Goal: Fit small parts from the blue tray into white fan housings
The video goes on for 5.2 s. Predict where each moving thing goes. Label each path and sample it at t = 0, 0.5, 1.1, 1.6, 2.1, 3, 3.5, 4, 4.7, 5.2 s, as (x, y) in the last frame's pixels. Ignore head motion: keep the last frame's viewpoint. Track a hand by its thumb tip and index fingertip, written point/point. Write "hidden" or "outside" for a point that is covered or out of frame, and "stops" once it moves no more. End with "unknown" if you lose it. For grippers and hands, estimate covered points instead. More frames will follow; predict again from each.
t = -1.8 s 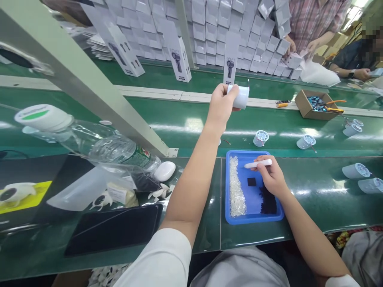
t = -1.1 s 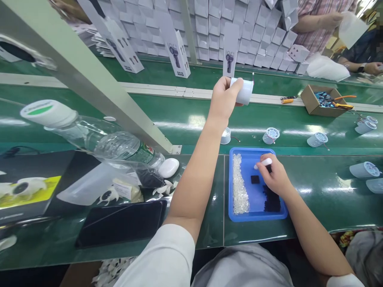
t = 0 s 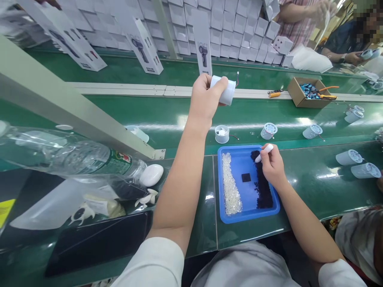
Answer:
white pen-shaped tool: (264, 153) (261, 164) (279, 147) (267, 144) (271, 147) (268, 159) (254, 159) (249, 160) (250, 159) (272, 152)
white fan housing: (224, 90) (236, 100) (258, 120) (265, 123) (274, 128) (250, 132) stops
white fan housing: (222, 134) (222, 134) (222, 134) (222, 134) (222, 134) (237, 119) (246, 111) (226, 93) (226, 94) (227, 97)
left hand: (225, 76)/(216, 87) (239, 89)/(229, 94) (262, 112)/(256, 114) (270, 112)/(259, 122) (283, 112)/(268, 127) (248, 137)/(248, 137) (246, 113)/(242, 112) (220, 81)/(218, 87) (221, 84)/(217, 89) (226, 90)/(214, 90)
right hand: (262, 149)/(261, 153) (253, 163)/(253, 165) (278, 150)/(277, 143) (267, 152)/(262, 148) (273, 151)/(262, 154) (261, 160)/(266, 160) (255, 158)/(251, 157) (248, 161)/(247, 158) (248, 160)/(247, 158) (270, 148)/(269, 152)

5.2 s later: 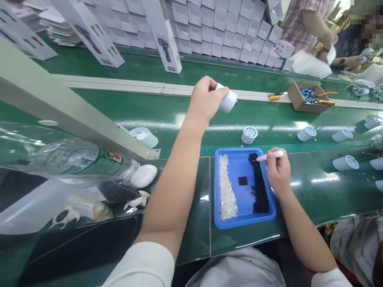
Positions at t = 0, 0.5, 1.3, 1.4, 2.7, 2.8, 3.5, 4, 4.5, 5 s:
white pen-shaped tool: (270, 156) (262, 159) (263, 158) (262, 159) (262, 172) (259, 173) (262, 168) (260, 167) (272, 157) (278, 152)
white fan housing: (226, 99) (230, 103) (231, 103) (231, 103) (233, 104) (233, 103) (234, 105) (236, 106) (247, 117) (259, 126)
left hand: (226, 92)/(214, 92) (232, 96)/(219, 96) (231, 96)/(219, 96) (232, 96)/(219, 95) (231, 90)/(213, 89) (233, 95)/(217, 94) (234, 96)/(221, 96) (236, 99)/(223, 98) (246, 107)/(243, 109) (264, 118)/(258, 119)
right hand: (269, 152)/(267, 156) (259, 155)/(258, 160) (261, 154)/(259, 158) (259, 154)/(258, 159) (253, 164)/(265, 175) (250, 166)/(262, 177) (254, 160)/(263, 170) (251, 161)/(259, 169) (271, 158)/(272, 156) (282, 153)/(275, 147)

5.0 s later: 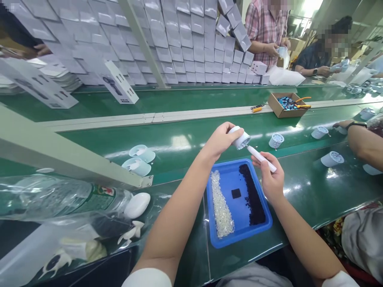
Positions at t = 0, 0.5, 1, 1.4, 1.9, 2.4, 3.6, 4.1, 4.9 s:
white pen-shaped tool: (262, 159) (264, 161) (253, 163) (253, 163) (255, 161) (257, 157) (238, 183) (251, 168) (240, 181)
white fan housing: (240, 138) (247, 139) (252, 146) (252, 145) (255, 143) (256, 139) (228, 146) stops
white fan housing: (142, 152) (142, 152) (142, 152) (142, 152) (142, 152) (142, 152) (186, 151) (188, 142) (212, 115)
left hand: (243, 130)/(238, 133) (252, 132)/(243, 138) (250, 127)/(238, 145) (245, 123)/(240, 140) (251, 124)/(248, 137) (262, 128)/(256, 132) (206, 151)/(198, 143) (201, 141)/(194, 135) (206, 97)/(213, 105)
right hand: (263, 160)/(258, 155) (261, 162)/(260, 154) (253, 166)/(244, 164) (254, 165)/(246, 169) (256, 163)/(249, 171) (254, 160)/(246, 162) (231, 183)/(234, 186) (245, 166)/(249, 171) (234, 184)/(238, 186)

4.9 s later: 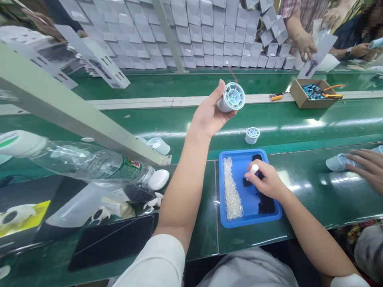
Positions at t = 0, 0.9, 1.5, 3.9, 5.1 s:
white pen-shaped tool: (253, 171) (276, 150) (267, 152) (251, 162) (261, 165)
white fan housing: (232, 98) (256, 127) (268, 133) (261, 130) (261, 130)
white fan housing: (158, 146) (158, 146) (158, 146) (188, 132) (221, 104)
left hand: (225, 79)/(232, 90) (260, 122)/(254, 122) (267, 112)/(253, 128) (196, 131)/(195, 126) (218, 88)/(222, 95)
right hand: (246, 173)/(251, 175) (276, 152)/(272, 145) (264, 158)/(255, 157) (249, 164)/(249, 163) (250, 164)/(254, 167)

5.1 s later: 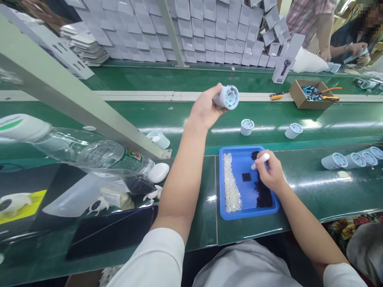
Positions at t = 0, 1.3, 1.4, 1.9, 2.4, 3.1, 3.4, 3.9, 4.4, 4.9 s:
white pen-shaped tool: (260, 161) (269, 146) (270, 148) (270, 140) (261, 154) (247, 160) (250, 159) stops
white fan housing: (227, 97) (269, 125) (267, 126) (240, 111) (230, 133) stops
white fan housing: (159, 140) (159, 140) (159, 140) (159, 140) (159, 140) (159, 140) (159, 140) (159, 140) (159, 140) (201, 134)
left hand: (222, 83)/(226, 90) (266, 111)/(255, 127) (266, 112)/(256, 129) (252, 122)/(243, 112) (193, 127)/(183, 133) (197, 127)/(188, 132) (189, 126)/(179, 132) (208, 122)/(203, 131) (217, 128)/(213, 127) (211, 136)/(210, 132)
right hand: (250, 159)/(253, 163) (269, 150)/(260, 154) (272, 149)/(263, 157) (268, 145)/(264, 149) (254, 155)/(262, 154) (246, 160)/(245, 159) (245, 158)/(247, 159) stops

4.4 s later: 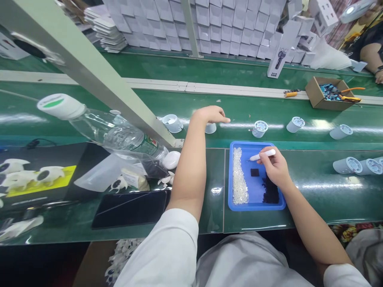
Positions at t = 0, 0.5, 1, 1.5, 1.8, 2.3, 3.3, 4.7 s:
white pen-shaped tool: (263, 155) (263, 156) (274, 149) (277, 148) (275, 148) (274, 148) (274, 154) (278, 143)
white fan housing: (210, 127) (215, 127) (220, 124) (239, 98) (245, 94) (251, 98) (258, 107) (307, 130)
left hand: (228, 122)/(224, 122) (222, 130)/(221, 125) (226, 129)/(226, 120) (241, 94)/(237, 86) (247, 77)/(240, 82) (252, 77)/(244, 86) (254, 90)/(254, 98) (287, 103)/(267, 120)
right hand: (260, 152)/(261, 155) (258, 155)/(260, 157) (270, 146)/(269, 149) (275, 146)/(271, 147) (273, 146)/(270, 149) (272, 146)/(270, 150) (267, 152)/(265, 156) (276, 148)/(265, 148)

